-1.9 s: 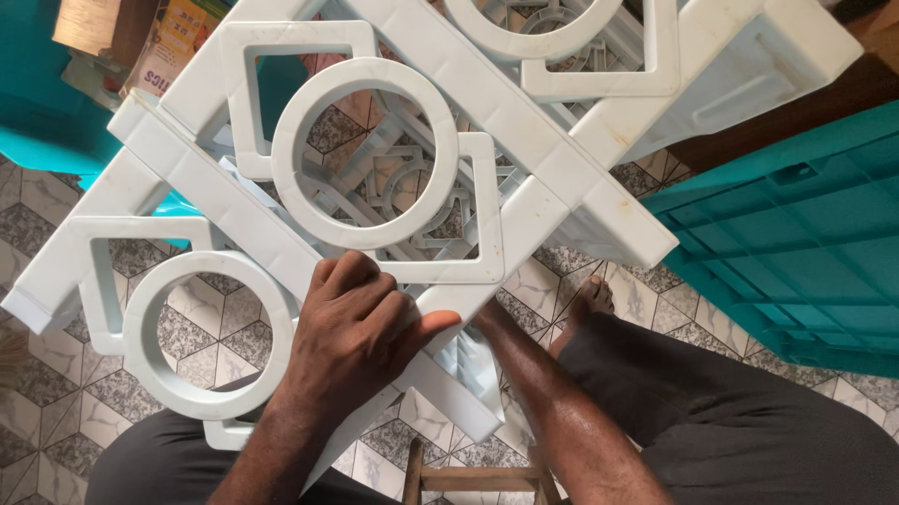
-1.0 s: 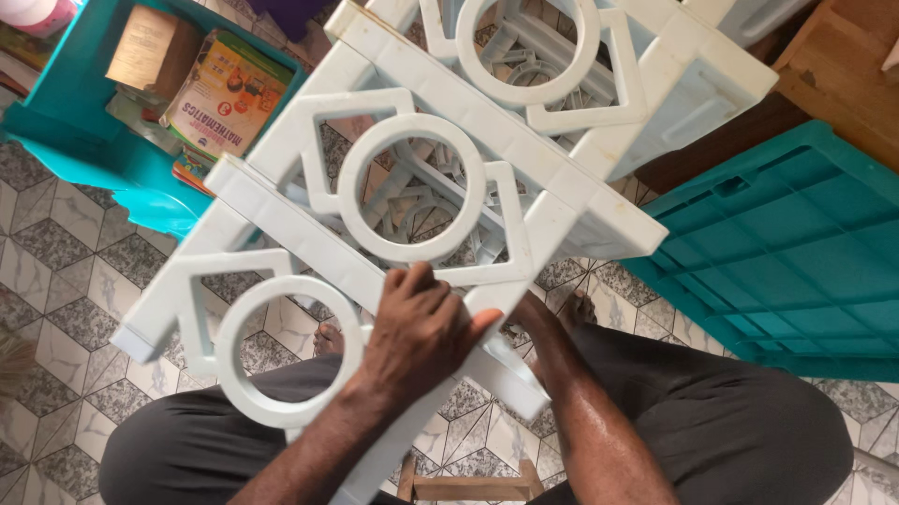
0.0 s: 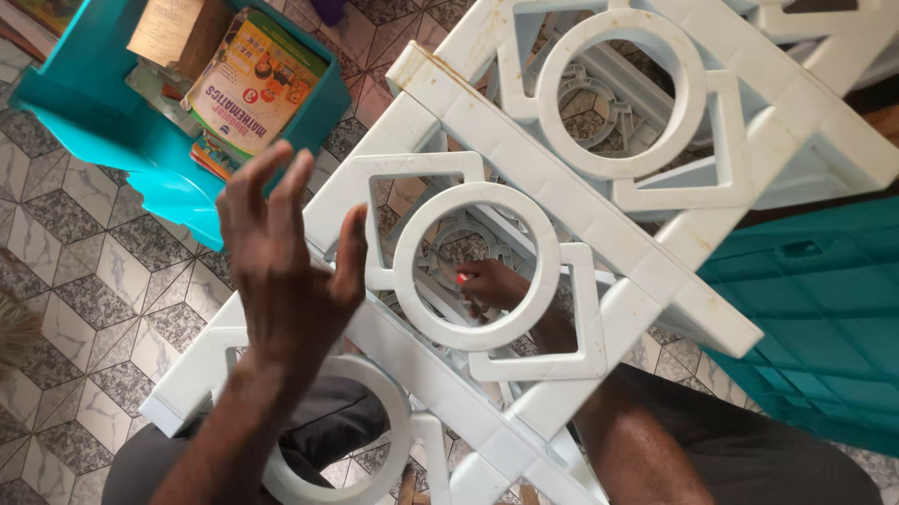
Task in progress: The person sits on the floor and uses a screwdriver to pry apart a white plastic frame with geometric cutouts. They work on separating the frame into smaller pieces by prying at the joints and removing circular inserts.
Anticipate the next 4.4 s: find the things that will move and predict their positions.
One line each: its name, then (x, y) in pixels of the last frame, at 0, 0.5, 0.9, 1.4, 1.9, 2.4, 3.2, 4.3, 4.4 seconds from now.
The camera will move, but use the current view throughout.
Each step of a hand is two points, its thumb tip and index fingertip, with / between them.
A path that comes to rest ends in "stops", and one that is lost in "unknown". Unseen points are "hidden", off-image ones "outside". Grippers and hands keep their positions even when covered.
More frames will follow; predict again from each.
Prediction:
red-handled screwdriver: (465, 278) hidden hidden hidden hidden hidden hidden (449, 287) (458, 287)
single white plastic rack tier: (372, 400) (357, 375) (350, 378) (352, 377) (342, 378) (339, 381) (346, 389) (351, 384) (353, 385)
left hand: (362, 215)/(310, 162) (386, 208)/(333, 164) (385, 216)/(331, 171) (383, 214)/(331, 169) (382, 212)/(322, 161) (379, 213)/(317, 161) (381, 215)/(323, 163) (380, 205)/(322, 158) (377, 201)/(319, 157)
right hand: (464, 288)/(456, 280) (418, 271)/(416, 274) (416, 270)/(415, 277) (413, 268)/(414, 278) (406, 260)/(408, 266) (409, 254)/(410, 261) (392, 264)/(395, 272) (425, 266)/(426, 277) (441, 264)/(431, 259)

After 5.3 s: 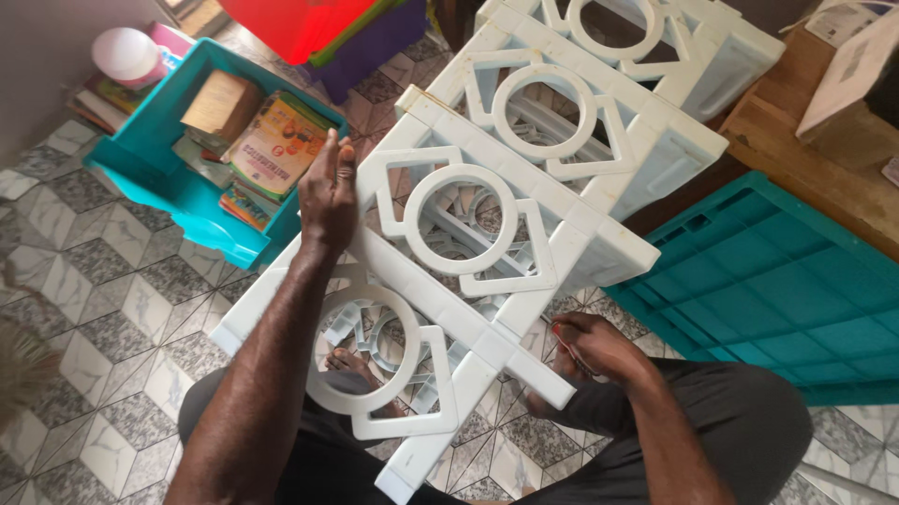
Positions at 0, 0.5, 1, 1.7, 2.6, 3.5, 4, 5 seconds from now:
red-handled screwdriver: (573, 352) (603, 358) (686, 390) (574, 274) (579, 274) (592, 267) (484, 213) (391, 160)
single white plastic rack tier: (393, 323) (402, 304) (402, 304) (399, 312) (391, 314) (396, 319) (394, 323) (392, 314)
left hand: (345, 147)/(334, 129) (366, 243)/(365, 223) (437, 297)/(432, 289) (517, 378)/(459, 343) (495, 385)/(455, 362) (461, 328)/(444, 320) (346, 195)/(305, 187) (335, 184)/(332, 213)
right hand: (558, 328)/(548, 322) (602, 357)/(596, 350) (685, 386)/(667, 363) (549, 260)/(542, 291) (554, 256)/(544, 268) (576, 257)/(573, 306) (471, 205)/(479, 209) (370, 184)/(412, 200)

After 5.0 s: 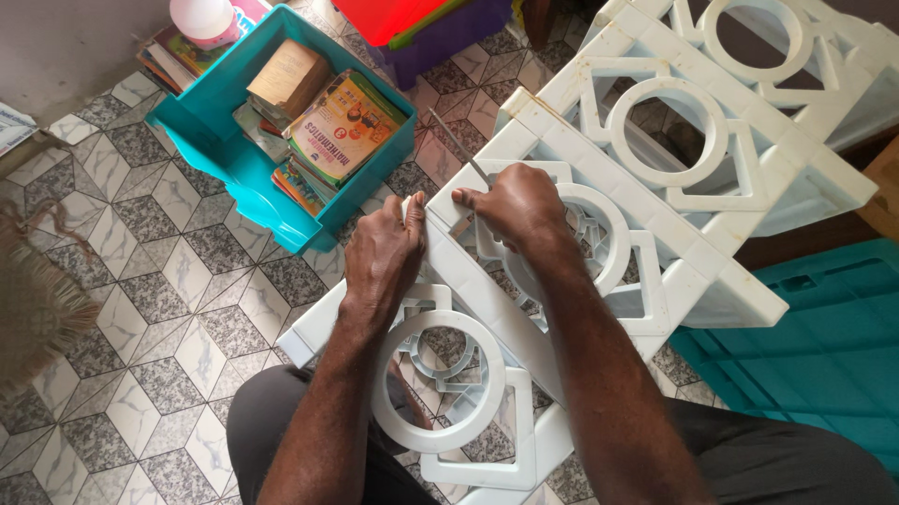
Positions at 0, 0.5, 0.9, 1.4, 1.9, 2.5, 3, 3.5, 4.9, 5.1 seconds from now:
red-handled screwdriver: (480, 171) (486, 169) (472, 203) (472, 200) (483, 182) (729, 285) (712, 343) (749, 319) (696, 343) (666, 341)
single white plastic rack tier: (464, 344) (464, 343) (462, 344) (465, 345) (466, 356) (468, 347) (481, 341) (487, 344) (477, 314) (477, 314)
white plastic multi-tier rack: (667, 157) (665, 154) (664, 155) (667, 152) (680, 144) (675, 166) stops
left hand: (420, 195)/(406, 221) (420, 197)/(405, 227) (417, 196)/(402, 225) (419, 197)/(403, 225) (411, 206)/(402, 221) (417, 202)/(373, 190) (590, 412)/(520, 385) (587, 449)/(574, 389) (620, 459)/(614, 432) (615, 470)/(570, 401)
right hand: (454, 195)/(496, 218) (456, 195)/(489, 212) (447, 237)/(492, 217) (463, 217)/(486, 212) (476, 206)/(498, 200) (687, 262)/(672, 261) (685, 333)/(668, 330) (708, 305)/(772, 294) (678, 327)/(673, 316) (654, 324)/(636, 339)

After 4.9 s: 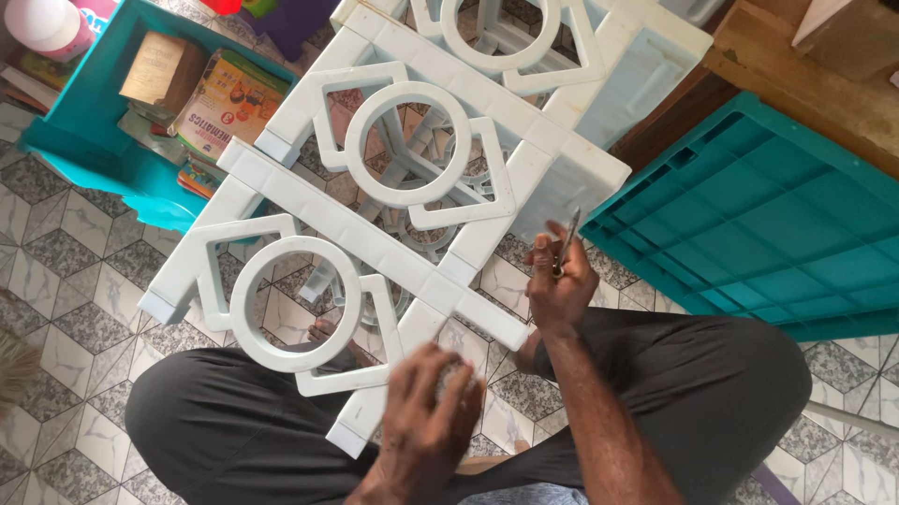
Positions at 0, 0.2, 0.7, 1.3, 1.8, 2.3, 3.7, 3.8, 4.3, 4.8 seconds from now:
red-handled screwdriver: (565, 250) (549, 256) (495, 269) hidden hidden hidden (527, 315) (530, 320) (587, 319) (542, 323)
single white plastic rack tier: (326, 278) (326, 278) (326, 276) (314, 303) (297, 317) (315, 323) (329, 337) (329, 337) (329, 337) (338, 320)
left hand: (484, 381)/(471, 357) (510, 393)/(465, 339) (509, 332)/(496, 326) (489, 344)/(478, 332) (489, 347)/(476, 334) (490, 351)/(478, 336) (521, 433)/(479, 389) (529, 469)/(501, 418) (263, 356)/(266, 355) (281, 325)/(259, 329)
right hand: (539, 239)/(544, 229) (532, 242)/(524, 262) (488, 270)/(492, 287) (462, 277)/(466, 279) (460, 279)/(464, 281) (476, 272)/(482, 275) (525, 316)/(538, 334) (529, 319)/(547, 339) (574, 332)/(603, 338) (518, 336)/(545, 343)

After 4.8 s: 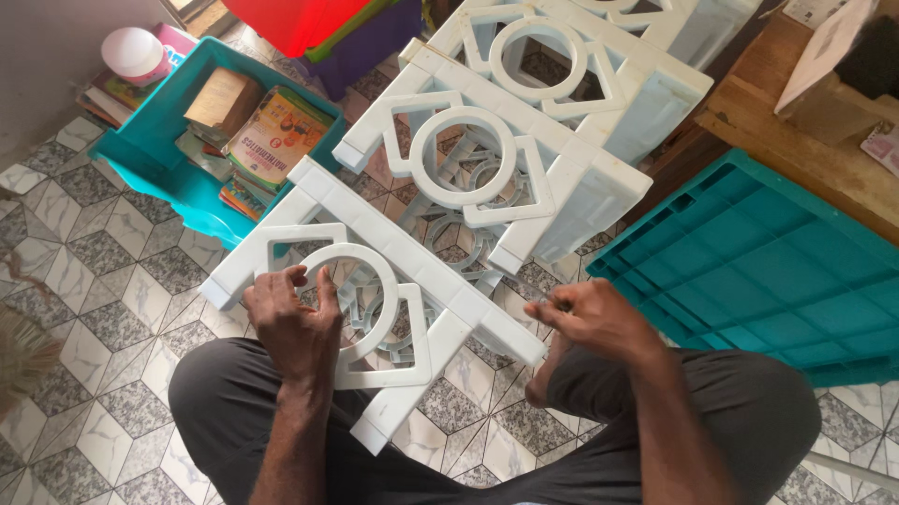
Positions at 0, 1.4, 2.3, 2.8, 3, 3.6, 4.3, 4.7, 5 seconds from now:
red-handled screwdriver: (551, 304) (486, 203) (490, 276) (497, 254) (527, 240) (587, 232) (583, 253) (559, 242) (580, 229)
single white plastic rack tier: (372, 281) (369, 294) (380, 287) (384, 279) (385, 286) (414, 287) (431, 269) stops
white plastic multi-tier rack: (545, 101) (541, 64) (528, 93) stops
left hand: (325, 274)/(306, 275) (362, 294)/(355, 303) (394, 306)/(376, 315) (421, 321)/(386, 337) (407, 309)/(386, 330) (362, 275)/(370, 302) (292, 237)/(334, 267) (331, 259)/(318, 269) (349, 273)/(314, 250)
right hand: (529, 311)/(552, 326) (455, 219)/(527, 165) (460, 301)/(475, 300) (476, 282)/(482, 282) (511, 248)/(503, 254) (560, 230)/(555, 250) (534, 278)/(550, 225) (525, 254)/(535, 223) (546, 242)/(555, 218)

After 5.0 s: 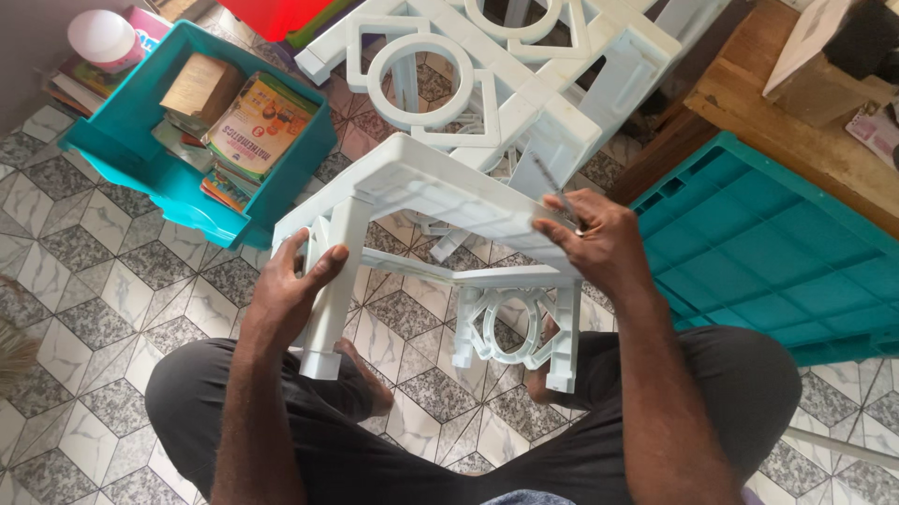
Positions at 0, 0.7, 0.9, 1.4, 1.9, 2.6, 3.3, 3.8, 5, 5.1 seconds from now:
red-handled screwdriver: (570, 210) (595, 216) (592, 216) (581, 224) (587, 238) (561, 278) (537, 276) (519, 277) (472, 335) (468, 336)
single white plastic rack tier: (428, 252) (425, 245) (426, 245) (403, 250) (387, 260) (352, 256) (372, 251) (358, 257) (349, 235) (352, 233)
left hand: (338, 255)/(303, 235) (349, 249)/(311, 233) (346, 251)/(308, 235) (341, 255)/(294, 226) (373, 272)/(312, 229) (393, 288)/(368, 273) (391, 303)/(369, 266) (371, 305)/(346, 279) (393, 263)/(339, 209) (391, 264)/(341, 208)
right hand: (537, 224)/(545, 200) (564, 229)/(577, 210) (563, 232)/(573, 215) (553, 241)/(561, 229) (562, 254)/(565, 242) (546, 297)/(537, 288) (532, 294)/(539, 294) (521, 290)/(534, 302) (466, 335)/(458, 325) (461, 337)/(451, 325)

